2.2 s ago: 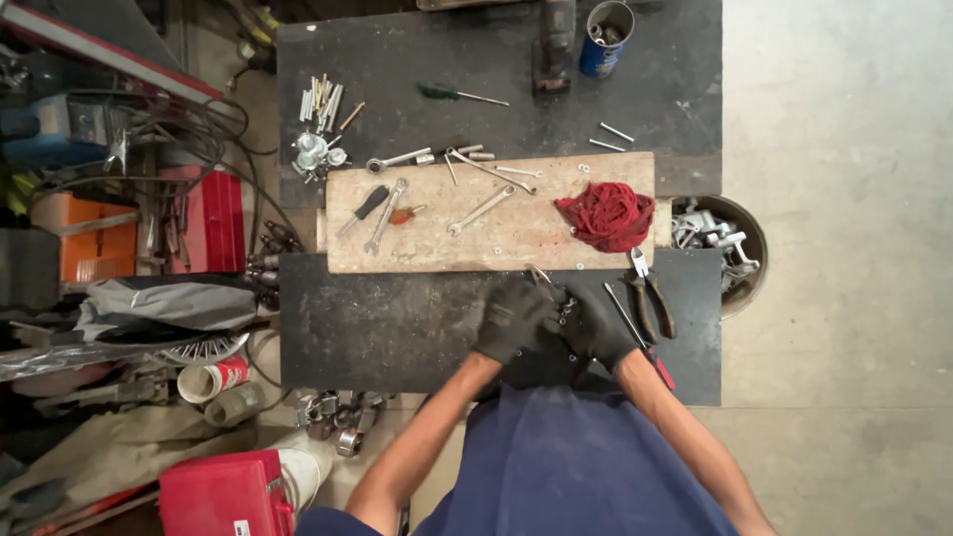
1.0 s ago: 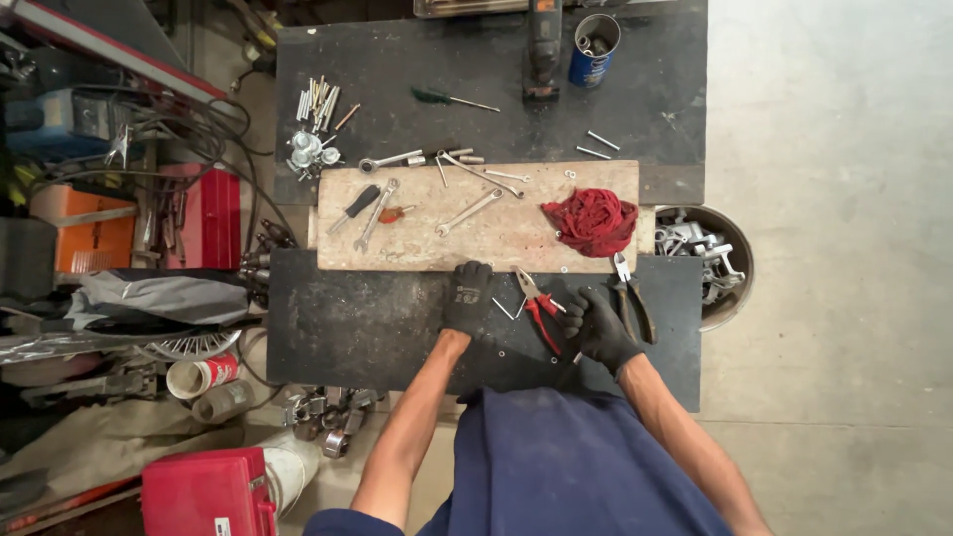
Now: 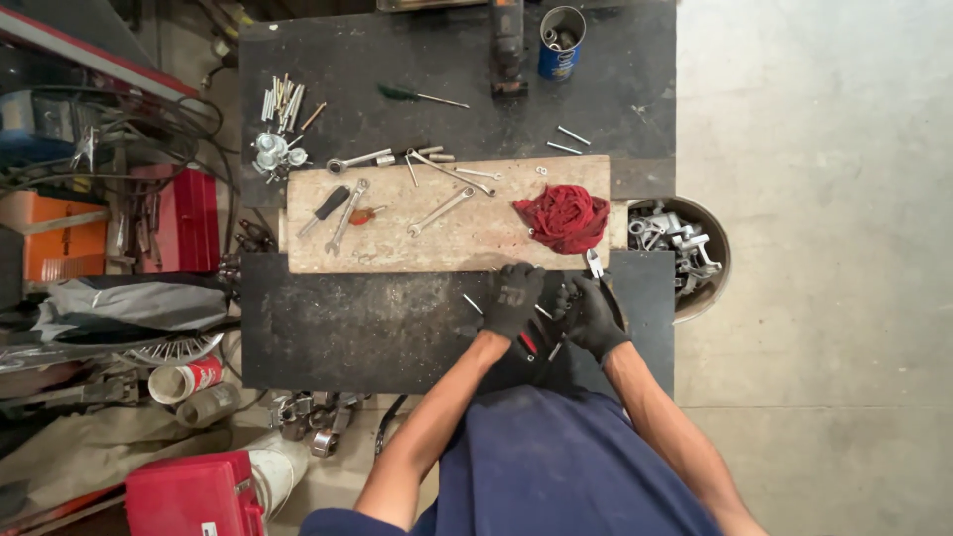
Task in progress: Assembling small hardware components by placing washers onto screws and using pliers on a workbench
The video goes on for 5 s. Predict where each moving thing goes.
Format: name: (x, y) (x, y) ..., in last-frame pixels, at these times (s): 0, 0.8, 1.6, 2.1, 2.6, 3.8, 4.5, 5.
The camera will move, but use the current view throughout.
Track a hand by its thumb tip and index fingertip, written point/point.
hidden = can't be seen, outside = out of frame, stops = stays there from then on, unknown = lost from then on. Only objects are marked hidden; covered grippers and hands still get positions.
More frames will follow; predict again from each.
red rag: (564, 217) (564, 217) (572, 207) (424, 191) stops
handful of small washers: (566, 302) (570, 296) (575, 303) (579, 305) (587, 316) stops
left hand: (544, 283)/(541, 277) (557, 265)/(546, 280) (572, 228)/(556, 210) (523, 233)/(515, 218) (534, 285)/(539, 273) (570, 293)/(559, 296) (542, 285)/(542, 283) (548, 284)/(548, 281)
right hand: (572, 277)/(571, 289) (566, 274)/(557, 276) (575, 284)/(569, 288) (575, 286)/(569, 290) (588, 293)/(575, 298) (579, 282)/(576, 290) (590, 284)/(579, 292) (592, 283)/(578, 290)

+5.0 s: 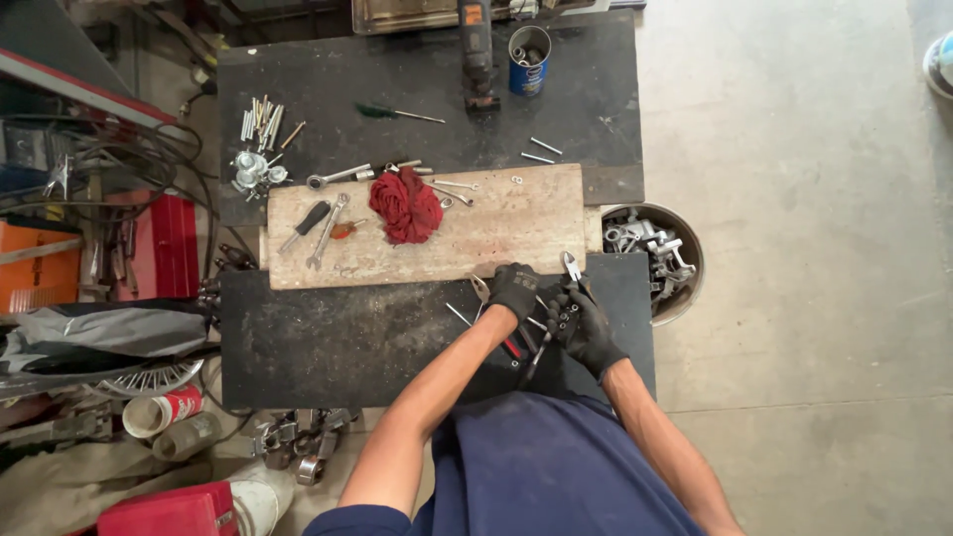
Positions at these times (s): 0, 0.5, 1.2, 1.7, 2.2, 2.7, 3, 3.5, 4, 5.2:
handful of small washers: (567, 317) (568, 317) (571, 319) (572, 316) (570, 316) (569, 304) (561, 292) (565, 319) hidden hidden
left hand: (530, 290)/(529, 287) (533, 289)/(530, 286) (536, 288)/(530, 287) (540, 280)/(529, 278) (518, 178)/(511, 153) (518, 159)/(517, 159) (558, 235)/(544, 236) (540, 302)/(535, 291) (537, 290)/(530, 286) (532, 286)/(521, 282)
right hand: (571, 286)/(558, 293) (571, 289)/(558, 297) (570, 293)/(559, 300) (576, 290)/(563, 297) (571, 286)/(560, 297) (573, 275)/(562, 284) (570, 264)/(557, 273) (565, 287)/(568, 305) (586, 325)/(604, 350) (581, 338)/(592, 361)

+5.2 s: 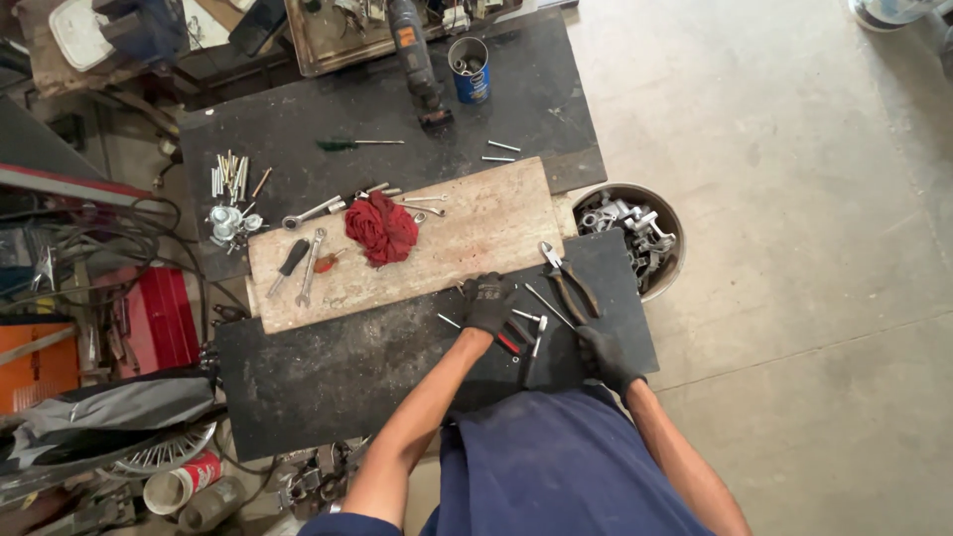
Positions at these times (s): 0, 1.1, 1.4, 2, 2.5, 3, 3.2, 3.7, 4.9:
left hand: (518, 289)/(508, 287) (512, 289)/(503, 282) (511, 292)/(503, 284) (516, 294)/(503, 275) (518, 295)/(508, 281) (542, 327)/(534, 327) (484, 344)/(485, 340) (471, 369)/(457, 364) (537, 392)/(526, 359)
right hand: (573, 328)/(587, 348) (571, 329)/(590, 348) (571, 327)/(589, 347) (571, 328)/(590, 347) (572, 323)/(590, 344) (527, 313)/(531, 325) (545, 312)/(561, 330) (563, 334)/(590, 347) (566, 337)/(594, 349)

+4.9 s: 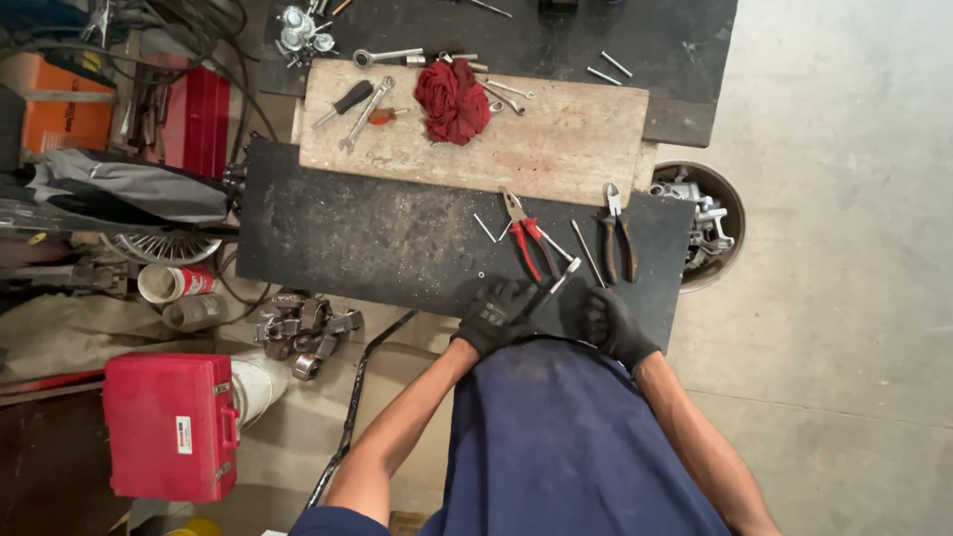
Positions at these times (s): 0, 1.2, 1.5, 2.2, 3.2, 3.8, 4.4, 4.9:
handful of small washers: hidden hidden hidden (563, 287) (660, 105) (669, 2) outside outside
left hand: (532, 328)/(534, 294) (526, 329)/(525, 309) (525, 329)/(523, 307) (547, 287)/(539, 278) (456, 227)/(453, 222) unknown
right hand: (587, 286)/(609, 308) (583, 283)/(606, 304) (582, 279)/(606, 301) (561, 259)/(550, 274) (659, 66)/(645, 100) outside outside outside

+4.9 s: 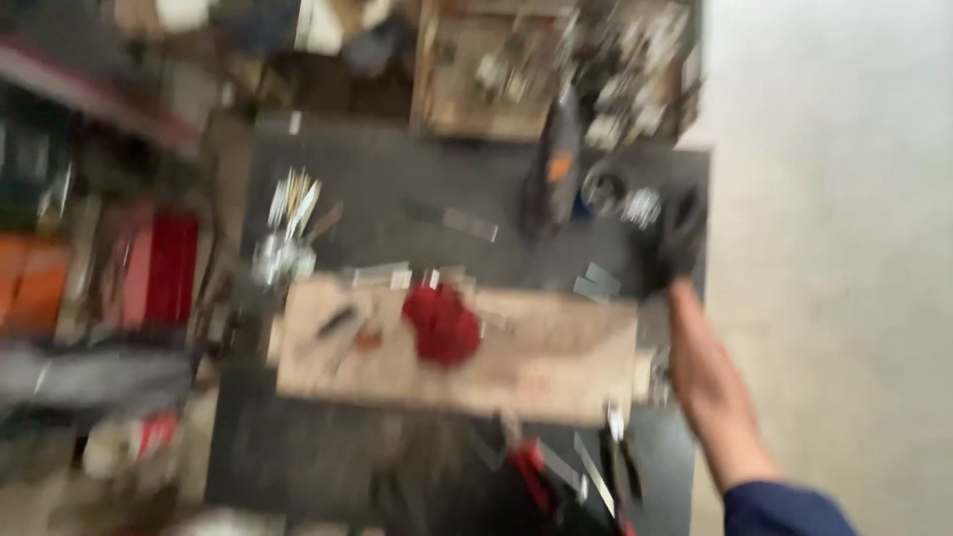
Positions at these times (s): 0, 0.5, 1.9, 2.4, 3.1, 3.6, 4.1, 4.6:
bunch of screws with large silver washers: (281, 258) (281, 258) (281, 258) (281, 258) (276, 246) (250, 244) (247, 278) (253, 240)
left hand: (391, 461)/(399, 453) (423, 503)/(424, 491) (274, 281)/(276, 278) (278, 256)/(217, 261) (297, 255)/(268, 216) (267, 252)/(244, 233) (275, 283)/(251, 266) (284, 243)/(261, 225)
right hand: (689, 203)/(703, 193) (631, 407)/(628, 416) unknown

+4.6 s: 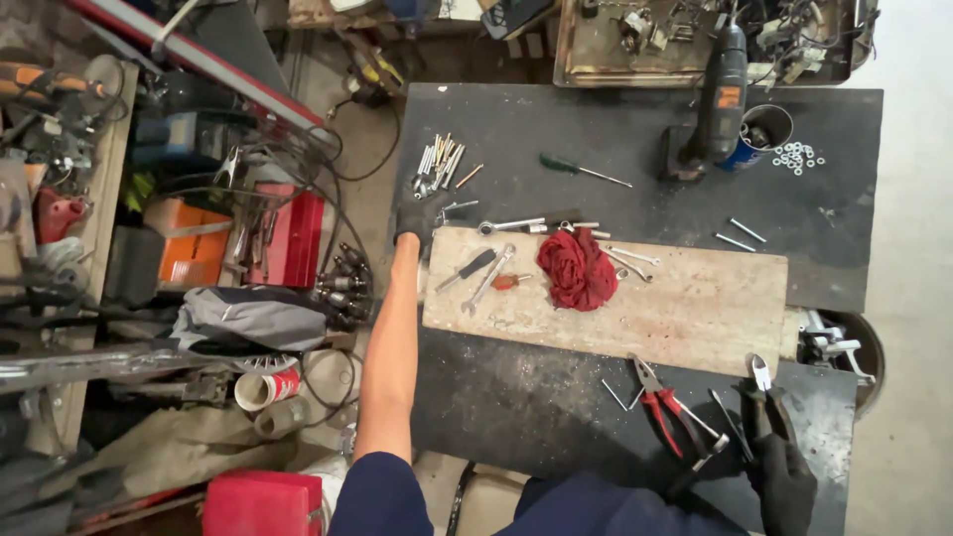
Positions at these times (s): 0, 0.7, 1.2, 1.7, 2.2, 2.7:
bunch of screws with large silver washers: (423, 188) (508, 170) stops
single silver screw: (463, 205) (463, 205) (463, 205) (463, 205) (463, 205) (394, 199)
left hand: (449, 191)/(428, 176) (528, 177)/(498, 161) (429, 207)/(427, 206) (433, 225)/(428, 220) (452, 217)/(457, 195) (427, 205)/(411, 189)
right hand: (769, 441)/(754, 446) (748, 408)/(755, 390) (748, 413)/(744, 412) (741, 407)/(732, 416) (744, 418)/(732, 425) (741, 415)/(731, 428)

